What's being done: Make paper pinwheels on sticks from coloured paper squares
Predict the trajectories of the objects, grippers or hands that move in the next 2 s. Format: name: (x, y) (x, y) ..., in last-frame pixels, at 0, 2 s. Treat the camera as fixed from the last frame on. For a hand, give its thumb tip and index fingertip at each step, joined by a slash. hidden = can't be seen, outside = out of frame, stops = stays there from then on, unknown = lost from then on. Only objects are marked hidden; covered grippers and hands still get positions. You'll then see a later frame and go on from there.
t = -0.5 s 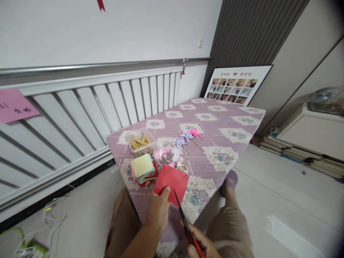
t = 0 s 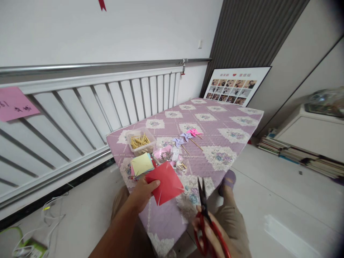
red paper square: (166, 183) (162, 172)
red-handled scissors: (206, 217) (180, 223)
left hand: (162, 180)/(163, 180) (162, 172)/(160, 172)
right hand: (201, 225)/(193, 211) (207, 194)/(204, 187)

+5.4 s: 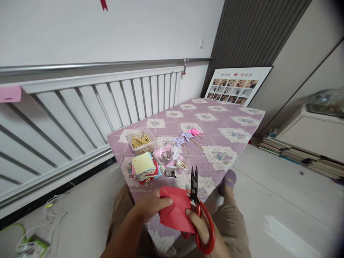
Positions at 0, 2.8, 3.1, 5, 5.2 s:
red paper square: (176, 209) (167, 175) (167, 176) (170, 191) (171, 191)
red-handled scissors: (198, 206) hidden (182, 220) (203, 172) (202, 170)
left hand: (175, 200)/(176, 202) (165, 177)/(164, 173) (165, 177)/(164, 172) (169, 191)/(167, 194) (169, 191)/(167, 193)

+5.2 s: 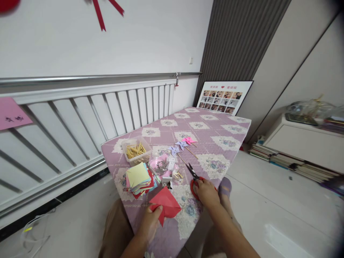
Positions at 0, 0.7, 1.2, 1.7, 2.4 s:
red paper square: (166, 204) (159, 194) (162, 195) stops
left hand: (164, 204)/(162, 206) (157, 193)/(157, 193) (160, 195)/(161, 192) (160, 195)/(162, 193) (160, 194)/(160, 191)
right hand: (196, 185)/(196, 181) (173, 202)/(173, 193) (170, 207)/(166, 200) (171, 206)/(167, 201) (171, 208)/(166, 204)

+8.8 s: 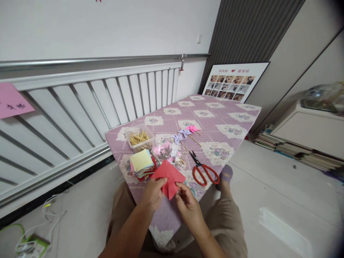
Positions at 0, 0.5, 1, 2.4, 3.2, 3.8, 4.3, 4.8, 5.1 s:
red paper square: (168, 177) (170, 179) (171, 179) (171, 180) (176, 188) (178, 188) (185, 181) (185, 185) (184, 184)
left hand: (169, 178)/(168, 174) (172, 181)/(170, 177) (174, 182)/(173, 180) (171, 183)/(171, 186) (171, 191)/(169, 194) (173, 190)/(172, 193) (181, 197)/(178, 194) (182, 187)/(179, 185) (181, 186)/(179, 185)
right hand: (176, 195)/(175, 184) (176, 194)/(173, 189) (176, 187)/(177, 195) (189, 184)/(191, 179) (174, 190)/(171, 184) (176, 189)/(174, 189) (182, 181)/(181, 182) (181, 185)/(180, 183) (181, 185)/(179, 182)

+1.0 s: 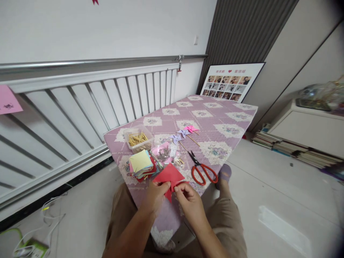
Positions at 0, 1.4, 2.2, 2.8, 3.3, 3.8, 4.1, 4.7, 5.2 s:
red paper square: (170, 178) (170, 180) (175, 188) (177, 187) (183, 180) (183, 184) (182, 184) (179, 182) (174, 177)
left hand: (173, 182)/(171, 180) (170, 183)/(170, 186) (170, 190)/(168, 194) (172, 189)/(171, 192) (180, 197)/(177, 193) (180, 186)/(178, 185) (179, 186)/(177, 185) (176, 181)/(174, 182) (171, 176)/(168, 176)
right hand: (175, 186)/(176, 194) (188, 183)/(190, 179) (173, 189)/(170, 184) (175, 189)/(173, 188) (181, 180)/(179, 181) (180, 184)/(178, 182) (180, 184)/(178, 182) (182, 185)/(179, 182) (178, 198)/(177, 187)

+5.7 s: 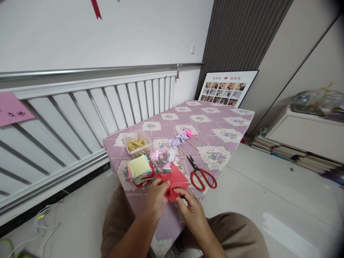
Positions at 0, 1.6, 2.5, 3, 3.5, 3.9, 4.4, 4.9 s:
red paper square: (173, 181) (174, 182) (170, 179) (171, 184) (172, 188) stops
left hand: (171, 181)/(168, 181) (174, 183)/(173, 186) (167, 177)/(165, 180) (166, 181)/(161, 184) unknown
right hand: (176, 197)/(172, 192) (176, 186)/(178, 194) (194, 185)/(193, 185) (187, 192)/(175, 191) (179, 190)/(179, 196) (177, 188)/(182, 197) (178, 189)/(182, 197) (177, 187)/(181, 193)

